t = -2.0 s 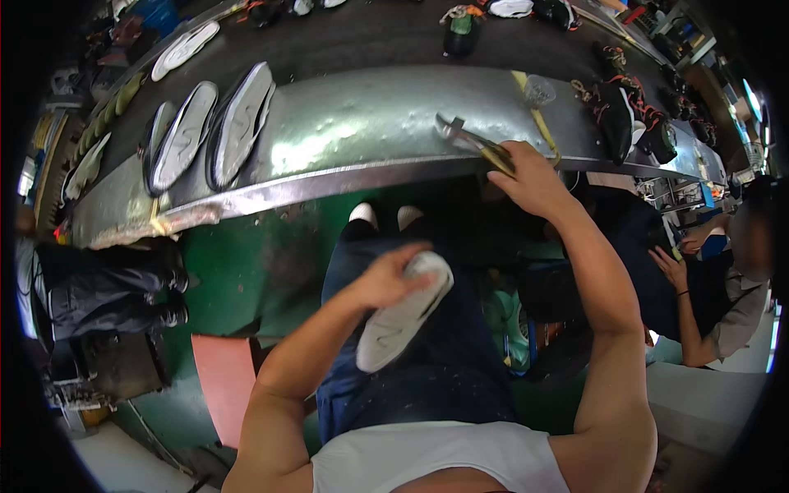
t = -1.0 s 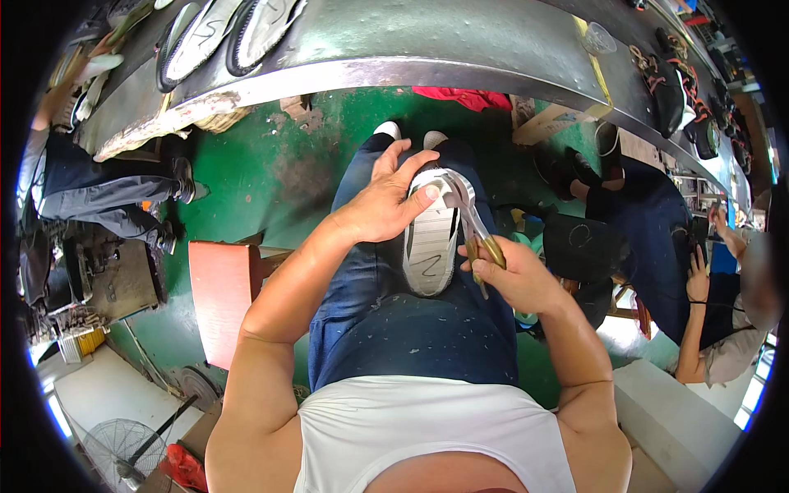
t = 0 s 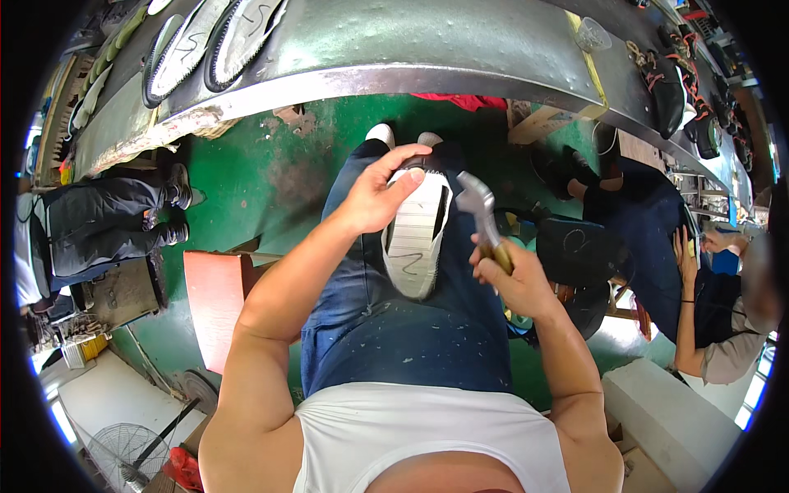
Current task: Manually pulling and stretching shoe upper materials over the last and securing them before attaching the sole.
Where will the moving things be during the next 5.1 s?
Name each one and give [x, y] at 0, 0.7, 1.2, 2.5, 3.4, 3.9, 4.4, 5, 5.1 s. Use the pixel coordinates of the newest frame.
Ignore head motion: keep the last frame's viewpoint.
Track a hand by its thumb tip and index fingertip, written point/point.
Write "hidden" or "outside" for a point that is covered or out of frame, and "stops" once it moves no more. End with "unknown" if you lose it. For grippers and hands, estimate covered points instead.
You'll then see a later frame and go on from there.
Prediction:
metal lasting pliers with yellow handles: [486, 226] [459, 187] [471, 248] [423, 258] [431, 232] [440, 176] [447, 241] [474, 255] [466, 254]
black lace-up shoe on a last: [417, 232] [410, 233] [426, 248] [416, 227] [420, 220] [416, 221] [420, 226] [417, 240] [421, 238]
left hand: [421, 176]/[429, 152] [386, 204]/[393, 220] [415, 285]/[404, 231] [372, 218]/[385, 214] [406, 226]/[403, 192] [413, 235]/[417, 197] [414, 282]/[390, 224] [416, 233]/[412, 211] [408, 237]/[405, 226]
right hand: [477, 263]/[470, 252] [425, 221]/[436, 210] [481, 276]/[486, 262] [438, 280]/[440, 265] [425, 265]/[424, 261] [448, 201]/[456, 207] [452, 263]/[457, 265] [481, 279]/[477, 268] [479, 284]/[475, 269]

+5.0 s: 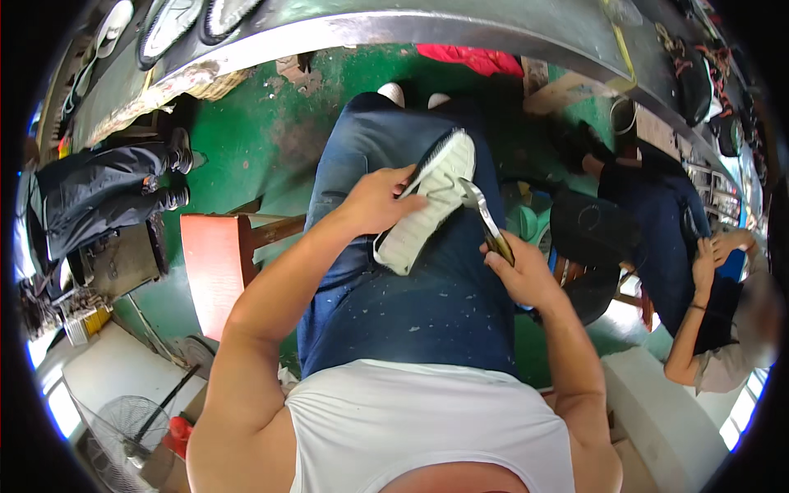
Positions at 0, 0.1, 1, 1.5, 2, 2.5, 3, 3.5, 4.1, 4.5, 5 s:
metal lasting pliers with yellow handles: [487, 222] [478, 220] [480, 224] [486, 194] [457, 244] [473, 259] [447, 241] [560, 30] [575, 15] stops
black lace-up shoe on a last: [427, 201] [431, 200] [434, 201] [436, 204] [436, 202] [443, 202] [440, 194] [423, 192] [421, 187] [421, 168] [413, 167]
left hand: [426, 194]/[423, 171] [418, 198]/[415, 185] [447, 177]/[441, 160] [454, 190]/[434, 168] [454, 187]/[438, 166] [432, 220]/[417, 167] [418, 247]/[402, 188] [394, 164]/[428, 166] [385, 220]/[400, 188] [422, 207]/[421, 203] [403, 205]/[410, 198]
right hand: [492, 249]/[489, 236] [490, 254]/[486, 238] [489, 255]/[472, 251] [497, 216]/[500, 231] [475, 265]/[483, 256] [488, 293]/[492, 286] [457, 262]/[470, 261] [571, 54]/[588, 56] [446, 238]/[456, 208] [453, 211]/[447, 200] [443, 154]/[437, 171]

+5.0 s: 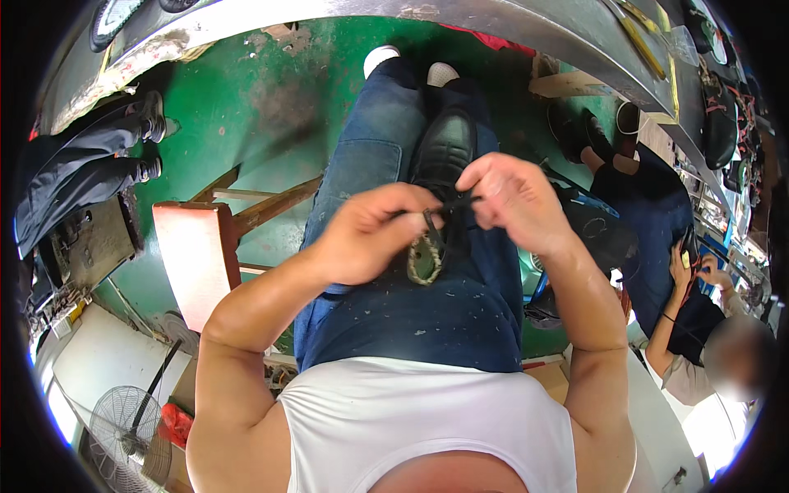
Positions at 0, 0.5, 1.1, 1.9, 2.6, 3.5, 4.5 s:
left hand: [424, 227]/[430, 218] [421, 207]/[422, 164] [421, 207]/[411, 198] [392, 181]/[400, 179] [432, 204]/[450, 188] [392, 189]/[419, 191] [404, 220]/[419, 186]
right hand: [480, 178]/[465, 191] [531, 151]/[544, 92] [452, 262]/[440, 246] [494, 192]/[474, 201] [483, 165]/[461, 161] [501, 167]/[501, 162] [458, 255]/[482, 196]

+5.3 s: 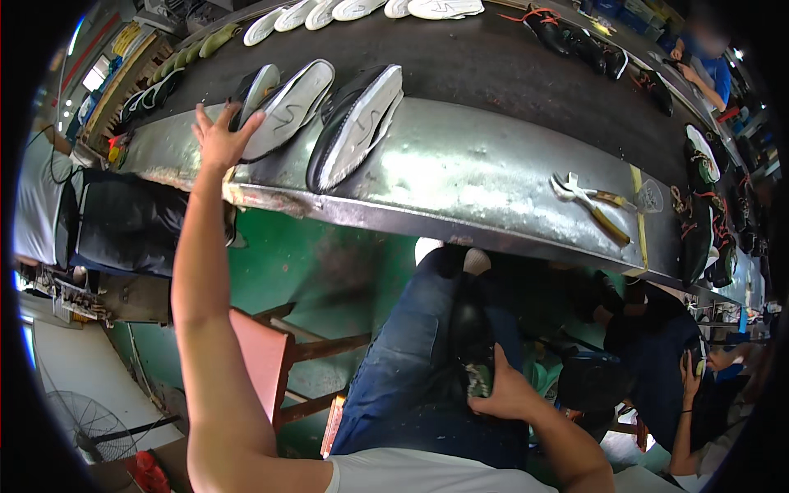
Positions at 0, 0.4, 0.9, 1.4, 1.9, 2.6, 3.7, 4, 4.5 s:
metal lasting pliers with yellow handles: [592, 205] [592, 205] [592, 205] [592, 205] [592, 205] [592, 205] [504, 338] [447, 368] [526, 355]
black lace-up shoe on a last: [475, 345] [599, 204] [590, 104] [590, 104] [590, 104] [590, 104] hidden hidden hidden
black lace-up shoe on a last: [355, 128] [355, 128] [406, 144] [401, 143] [401, 143] [401, 143] [447, 366] [447, 381] [443, 364]
black lace-up shoe on a last: [287, 110] [297, 110] [356, 117] [344, 112] stops
black lace-up shoe on a last: [253, 99] [261, 98] [309, 96] hidden hidden [299, 114] stops
bunch of white insoles: [434, 7] [434, 7] [434, 7] [434, 7] [450, 10] [229, 109] [231, 148] stops
left hand: [260, 121]/[235, 103] [276, 132]/[259, 110] [337, 164]/[319, 124] [434, 16]/outside [444, 17]/[412, 13] [214, 137]/[195, 137] [460, 347]/[466, 301] [461, 351]/[475, 316] [450, 333]/[461, 302]
right hand: [475, 399]/[502, 348] [632, 222]/[607, 200] [564, 124]/[582, 99] [575, 232]/[596, 199] [572, 238]/[586, 204] [582, 218]/[605, 187] [475, 361]/[492, 334] [481, 360]/[476, 343] [506, 369]/[507, 358]

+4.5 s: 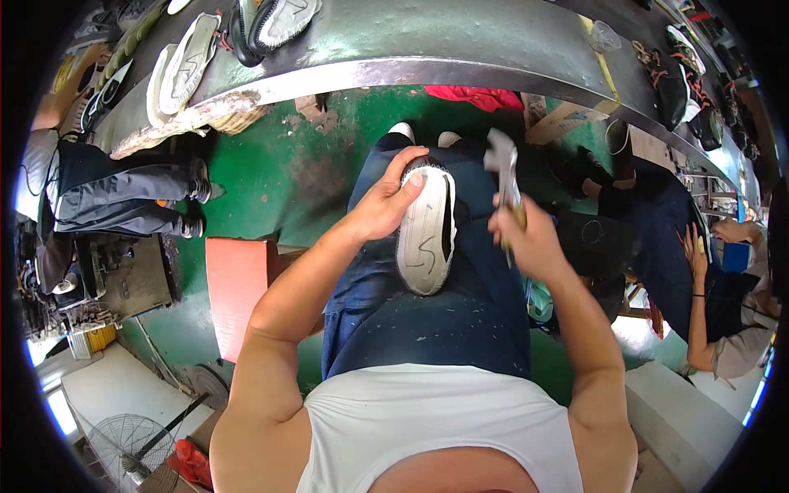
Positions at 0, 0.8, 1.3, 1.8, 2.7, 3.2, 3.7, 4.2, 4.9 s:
metal lasting pliers with yellow handles: [509, 191] [486, 225] [472, 214] [489, 215] [494, 217] [461, 241] [462, 206] [474, 173] [505, 237]
black lace-up shoe on a last: [427, 227] [436, 231] [431, 229] [436, 230] [441, 223] [447, 226] [446, 212] [446, 209] [440, 197]
left hand: [421, 179]/[428, 152] [438, 186]/[439, 158] [425, 196]/[444, 157] [448, 176]/[451, 160] [422, 257]/[423, 211] [411, 223]/[423, 211] [410, 203]/[414, 195] [445, 222]/[443, 182] [407, 245]/[402, 185]
right hand: [494, 215]/[492, 207] [485, 251]/[479, 246] [479, 241]/[482, 229] [492, 245]/[494, 246] [488, 250]/[496, 236] [485, 265]/[489, 249] [479, 230]/[483, 205] [480, 209]/[491, 212] [493, 262]/[491, 247]

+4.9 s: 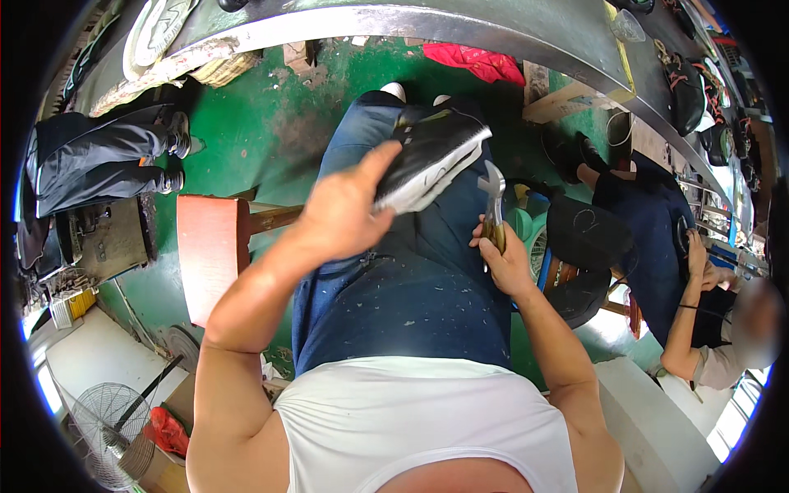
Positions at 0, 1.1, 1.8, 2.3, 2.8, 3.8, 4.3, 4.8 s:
metal lasting pliers with yellow handles: [496, 212] [455, 184] [505, 131] [464, 212] [464, 231] [476, 150] [477, 206] [576, 52]
black lace-up shoe on a last: [429, 160] [431, 180] [439, 177] [432, 187] [432, 185] [440, 184] [433, 189] [430, 181]
left hand: [387, 210]/[388, 142] [418, 141]/[422, 135] [456, 156]/[439, 143] [453, 165]/[431, 148] [445, 175]/[425, 152] [431, 219]/[405, 162] [418, 249]/[401, 175] [406, 122]/[437, 128]
right hand: [480, 237]/[478, 220] [458, 212]/[465, 210] [505, 161]/[496, 176] [483, 239]/[481, 211] [476, 252]/[481, 243] [484, 169]/[485, 187] [482, 226]/[485, 239] [572, 73]/[586, 83]

